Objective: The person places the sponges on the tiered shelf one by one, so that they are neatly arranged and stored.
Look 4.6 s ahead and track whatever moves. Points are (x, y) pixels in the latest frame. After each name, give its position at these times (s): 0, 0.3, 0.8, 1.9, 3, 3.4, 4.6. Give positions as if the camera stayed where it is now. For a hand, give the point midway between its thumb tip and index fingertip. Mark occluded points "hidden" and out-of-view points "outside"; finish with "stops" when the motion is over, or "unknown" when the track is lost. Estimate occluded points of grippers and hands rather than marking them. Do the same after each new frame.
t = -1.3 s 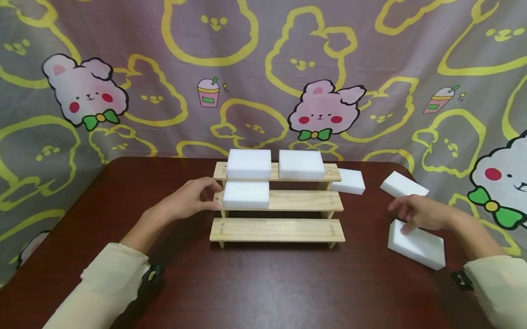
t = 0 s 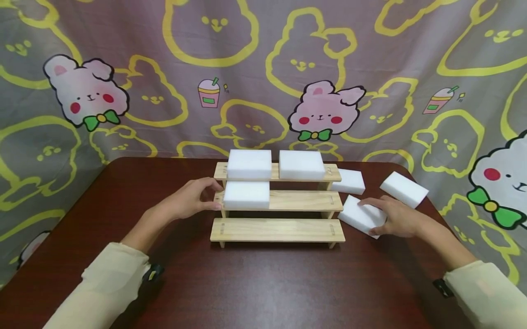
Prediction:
white rectangular sponge: (362, 216) (366, 213) (372, 203) (375, 204) (344, 211) (336, 209) (305, 201)
right hand: (364, 220) (371, 216) (380, 207) (386, 208) (352, 214) (345, 214) (314, 206)

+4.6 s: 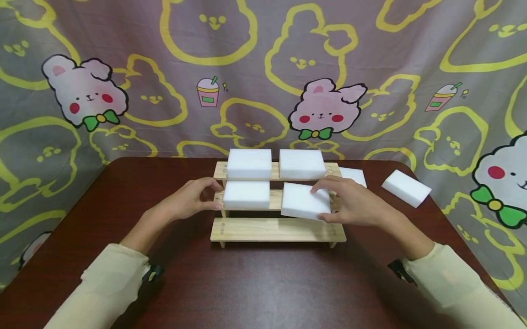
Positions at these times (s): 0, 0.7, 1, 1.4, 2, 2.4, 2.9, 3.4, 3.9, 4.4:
right hand: (315, 206) (319, 208) (318, 209) (320, 209) (318, 202) (318, 200) (318, 200) (340, 196) (382, 184) (404, 187)

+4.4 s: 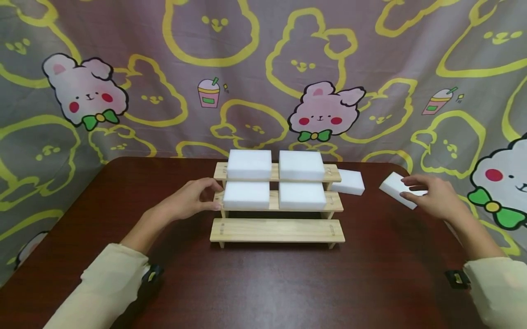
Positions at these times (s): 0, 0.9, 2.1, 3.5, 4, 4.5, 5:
white rectangular sponge: (402, 189) (401, 189) (388, 190) (382, 176) (374, 177) (372, 177) (363, 178)
right hand: (402, 189) (406, 196) (396, 196) (392, 181) (387, 183) (386, 184) (375, 184)

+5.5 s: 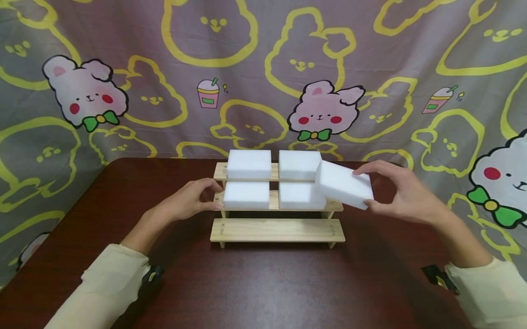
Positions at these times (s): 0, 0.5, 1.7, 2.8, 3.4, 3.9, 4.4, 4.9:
white rectangular sponge: (344, 185) (327, 193) (306, 205) (274, 224) (253, 238) (247, 234) stops
right hand: (359, 190) (344, 196) (324, 207) (292, 228) (271, 242) (264, 240) stops

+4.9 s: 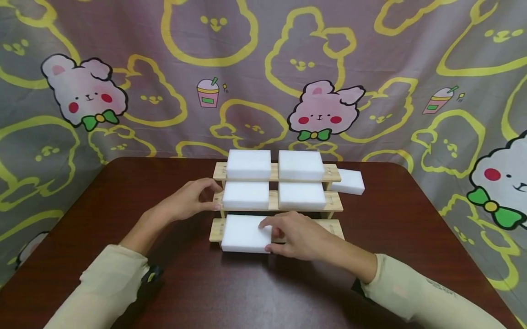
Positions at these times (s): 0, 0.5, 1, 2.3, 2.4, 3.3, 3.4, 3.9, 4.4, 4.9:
right hand: (262, 240) (260, 234) (260, 232) (289, 221) (297, 217) (344, 189) (347, 187) (350, 187) (353, 187) (355, 187)

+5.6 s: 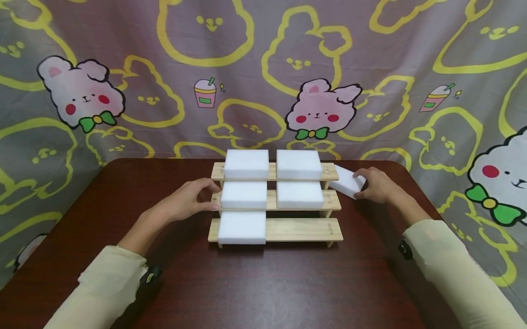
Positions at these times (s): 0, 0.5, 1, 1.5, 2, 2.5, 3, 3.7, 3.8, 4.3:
white rectangular sponge: (347, 181) (354, 178) (361, 171) (365, 169) (365, 170) (357, 175) (346, 183) (341, 188) (340, 188) (338, 196)
right hand: (355, 187) (363, 183) (372, 177) (378, 176) (380, 176) (373, 181) (361, 191) (356, 195) (356, 194) (353, 204)

